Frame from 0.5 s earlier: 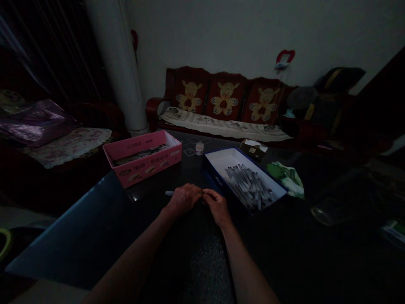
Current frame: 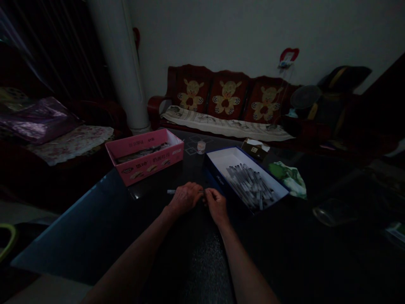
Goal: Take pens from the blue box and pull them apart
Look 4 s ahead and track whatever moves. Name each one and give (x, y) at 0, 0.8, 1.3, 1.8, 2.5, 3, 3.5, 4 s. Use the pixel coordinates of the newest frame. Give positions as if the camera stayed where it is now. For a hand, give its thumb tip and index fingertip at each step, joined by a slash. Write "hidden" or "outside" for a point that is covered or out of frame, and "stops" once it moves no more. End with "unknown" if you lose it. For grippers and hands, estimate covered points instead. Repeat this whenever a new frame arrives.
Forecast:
grey translucent pen: (187, 193) (187, 192) (188, 192) (188, 193) (188, 191) (167, 182) (187, 181) (200, 182)
left hand: (201, 193)/(200, 192) (201, 194)/(201, 192) (201, 194)/(200, 193) (201, 194)/(201, 194) (201, 194)/(202, 193) (183, 180)/(185, 176) (192, 180)/(195, 176) (190, 177)/(187, 174)
right hand: (206, 190)/(203, 193) (207, 189)/(205, 190) (207, 189)/(205, 190) (209, 192)/(208, 190) (208, 193)/(207, 194) (222, 189)/(219, 191) (216, 191)/(213, 187) (216, 187)/(213, 188)

